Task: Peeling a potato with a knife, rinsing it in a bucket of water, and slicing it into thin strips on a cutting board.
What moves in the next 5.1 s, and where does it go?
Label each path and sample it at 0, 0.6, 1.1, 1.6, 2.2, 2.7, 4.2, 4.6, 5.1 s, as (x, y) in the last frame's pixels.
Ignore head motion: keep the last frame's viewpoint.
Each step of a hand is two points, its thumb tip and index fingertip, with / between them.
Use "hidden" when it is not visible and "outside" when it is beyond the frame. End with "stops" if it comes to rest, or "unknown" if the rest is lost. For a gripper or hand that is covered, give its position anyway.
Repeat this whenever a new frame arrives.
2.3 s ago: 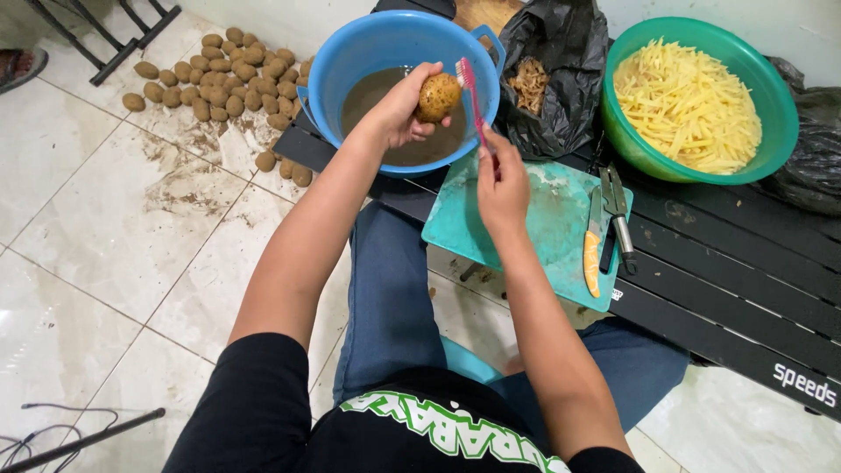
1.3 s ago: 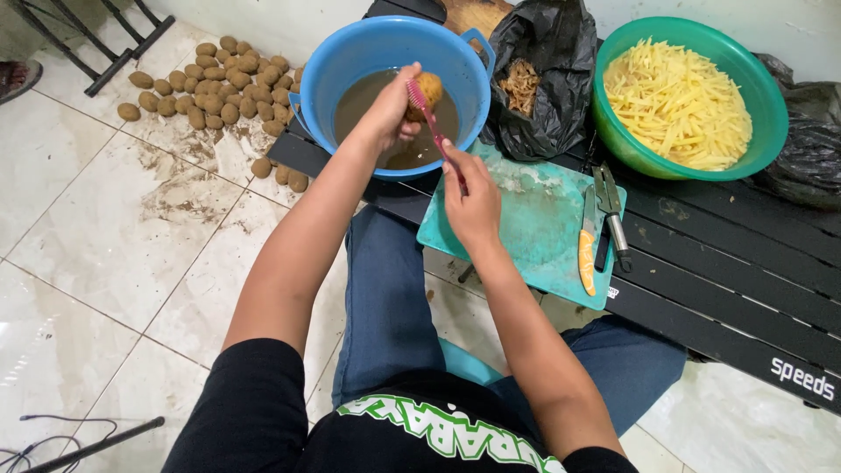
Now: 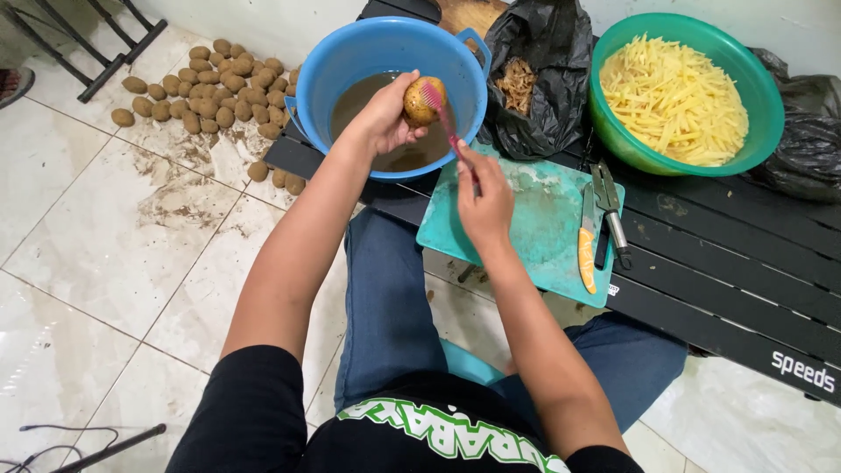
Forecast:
yellow-brown potato: (423, 101) (426, 103) (423, 93) (419, 103) (419, 109) (417, 105) (409, 86) (412, 88) (427, 109)
pink toothbrush: (452, 137) (462, 124) (437, 145) (442, 139) (455, 129) (450, 123) (439, 132) (442, 132) (455, 126)
left hand: (414, 73)/(433, 99) (421, 72)/(444, 98) (413, 65)/(430, 87) (405, 75)/(419, 85) (424, 75)/(439, 100) (411, 80)/(430, 96) (404, 56)/(422, 82) (408, 56)/(424, 85) (426, 75)/(438, 105)

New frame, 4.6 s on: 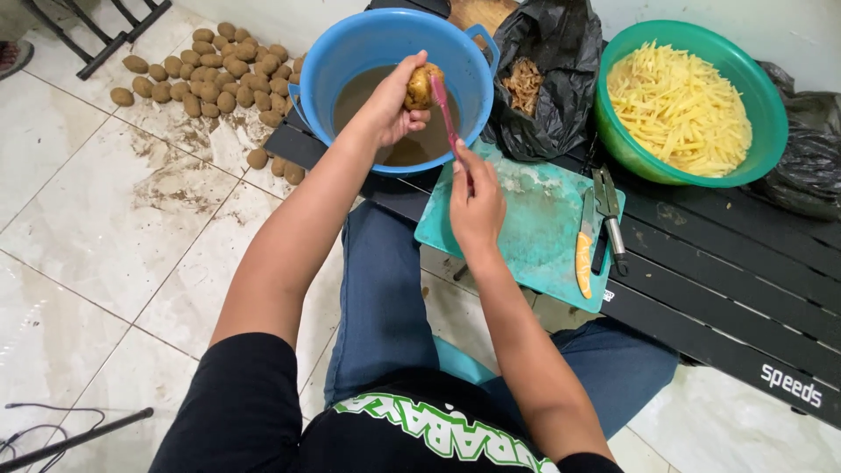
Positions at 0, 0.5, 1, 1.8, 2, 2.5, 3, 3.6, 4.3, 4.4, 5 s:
yellow-brown potato: (422, 87) (436, 108) (430, 94) (428, 84) (429, 93) (431, 99) (429, 99) (425, 86) (433, 84) (431, 85) (425, 84)
left hand: (420, 54)/(435, 83) (437, 74)/(447, 104) (426, 63)/(441, 90) (416, 55)/(439, 82) (420, 63)/(447, 99) (423, 73)/(439, 97) (421, 76)/(437, 93) (423, 61)/(441, 75) (432, 69)/(442, 68) (432, 63)/(443, 73) (419, 58)/(435, 73)

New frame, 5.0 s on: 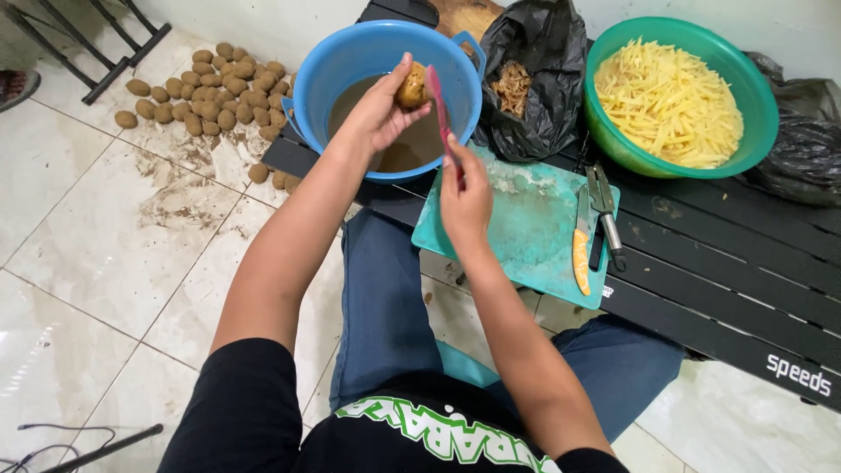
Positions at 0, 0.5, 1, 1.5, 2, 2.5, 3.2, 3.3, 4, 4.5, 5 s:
pink toothbrush: (444, 125) (445, 122) (438, 126) (440, 129) (437, 123) (439, 131) (441, 128) (447, 130) (438, 134) (446, 123) (434, 141)
left hand: (407, 60)/(424, 74) (401, 55)/(424, 73) (401, 56)/(425, 77) (398, 57)/(425, 83) (407, 64)/(431, 94) (403, 59)/(429, 92) (410, 65)/(432, 79) (407, 66)/(432, 72) (393, 53)/(421, 77) (400, 63)/(429, 84) (405, 56)/(425, 82)

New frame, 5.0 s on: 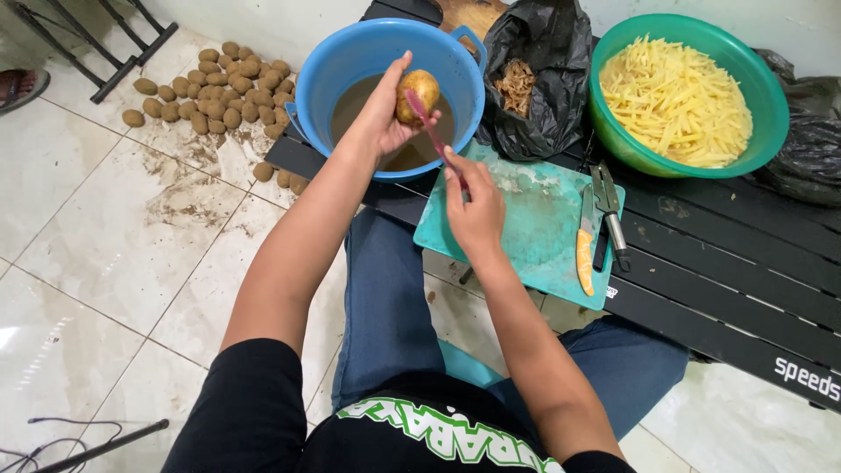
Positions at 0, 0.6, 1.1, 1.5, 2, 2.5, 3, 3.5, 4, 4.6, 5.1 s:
yellow-brown potato: (418, 97) (417, 101) (417, 92) (423, 81) (425, 93) (428, 89) (431, 87) (429, 86) (432, 94) (442, 101) (441, 99)
pink toothbrush: (438, 142) (449, 129) (451, 136) (451, 131) (462, 130) (448, 137) (466, 129) (460, 133) (466, 132) (472, 132) (471, 139)
left hand: (408, 56)/(428, 82) (413, 62)/(434, 92) (405, 53)/(430, 70) (405, 56)/(434, 51) (420, 65)/(419, 77) (413, 79)/(432, 75) (438, 83)/(438, 58) (411, 60)/(435, 63) (417, 67)/(440, 73) (443, 127)/(448, 79) (443, 126)/(443, 79)
right hand: (450, 174)/(446, 154) (458, 165)/(458, 142) (461, 172)/(462, 153) (461, 166)/(461, 145) (469, 163)/(471, 144) (458, 171)/(458, 150) (470, 166)/(474, 148) (466, 171)/(471, 152) (471, 164)/(474, 146) (478, 168)/(482, 148) (479, 170)/(480, 152)

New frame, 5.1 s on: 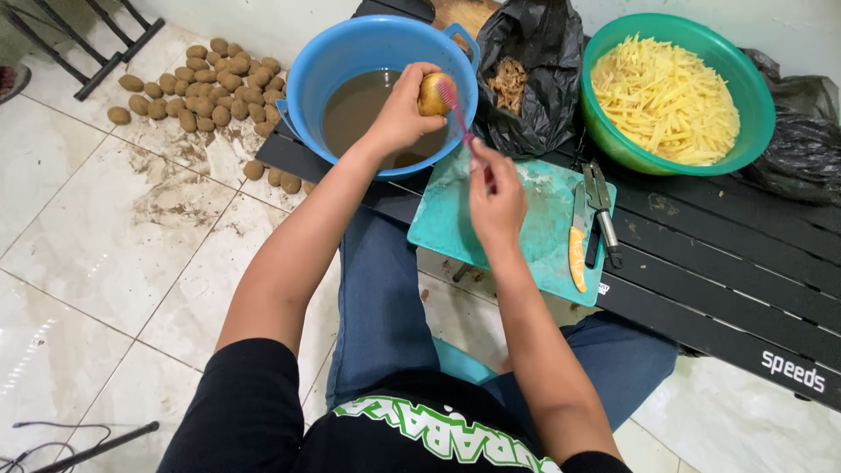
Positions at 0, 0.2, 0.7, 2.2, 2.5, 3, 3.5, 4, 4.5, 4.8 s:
yellow-brown potato: (436, 95) (435, 95) (436, 97) (429, 86) (435, 92) (418, 110) (417, 137) (403, 77) (402, 75) (412, 82)
pink toothbrush: (467, 134) (464, 131) (466, 129) (457, 134) (455, 128) (484, 129) (466, 110) (434, 109) (460, 79) (453, 109)
left hand: (439, 121)/(438, 74) (440, 122)/(439, 75) (439, 125)/(441, 77) (437, 112)/(421, 69) (445, 116)/(427, 79) (415, 136)/(411, 91) (416, 143)/(408, 131) (406, 76)/(390, 72) (386, 53)/(414, 69) (391, 49)/(430, 89)
right hand: (475, 165)/(476, 147) (472, 166)/(474, 146) (475, 162)/(477, 143) (464, 165)/(465, 146) (464, 161)/(464, 141) (492, 153)/(489, 136) (483, 134)/(483, 126) (450, 111)/(458, 100) (478, 102)/(483, 95) (468, 136)/(468, 114)

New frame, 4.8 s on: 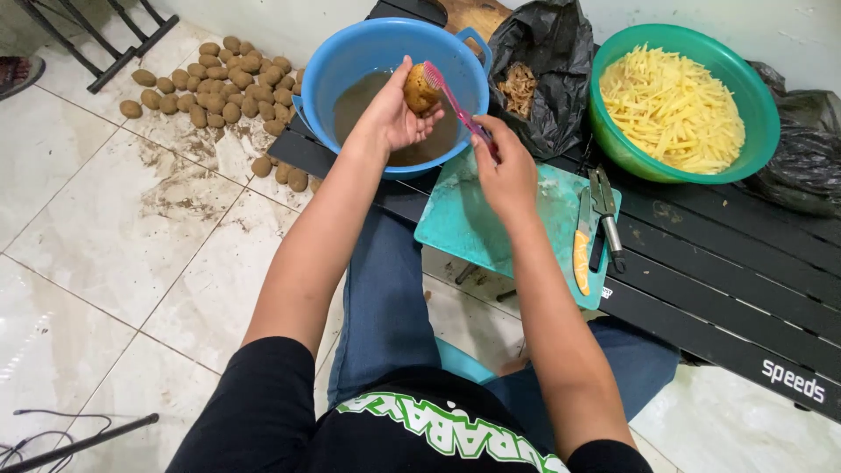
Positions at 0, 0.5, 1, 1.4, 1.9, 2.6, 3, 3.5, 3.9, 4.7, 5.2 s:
yellow-brown potato: (422, 88) (427, 97) (429, 102) (432, 100) (433, 92) (432, 99) (425, 93) (429, 97) (433, 93) (437, 97) (432, 89)
pink toothbrush: (463, 116) (461, 125) (472, 124) (473, 121) (462, 129) (465, 129) (475, 129) (474, 124) (473, 126) (464, 130) (463, 132)
left hand: (403, 56)/(439, 95) (415, 63)/(443, 102) (416, 65)/(442, 108) (419, 63)/(446, 100) (414, 55)/(444, 104) (423, 69)/(445, 99) (410, 63)/(437, 98) (416, 63)/(438, 92) (421, 62)/(442, 90) (425, 69)/(448, 87) (417, 62)/(449, 97)
right hand: (476, 142)/(477, 121) (472, 151)/(472, 133) (484, 150)/(486, 134) (483, 146)/(486, 132) (472, 155)/(474, 140) (475, 156)/(478, 140) (482, 157)/(486, 141) (482, 152)/(485, 136) (480, 152)/(483, 136) (473, 160)/(478, 143) (472, 163)/(477, 148)

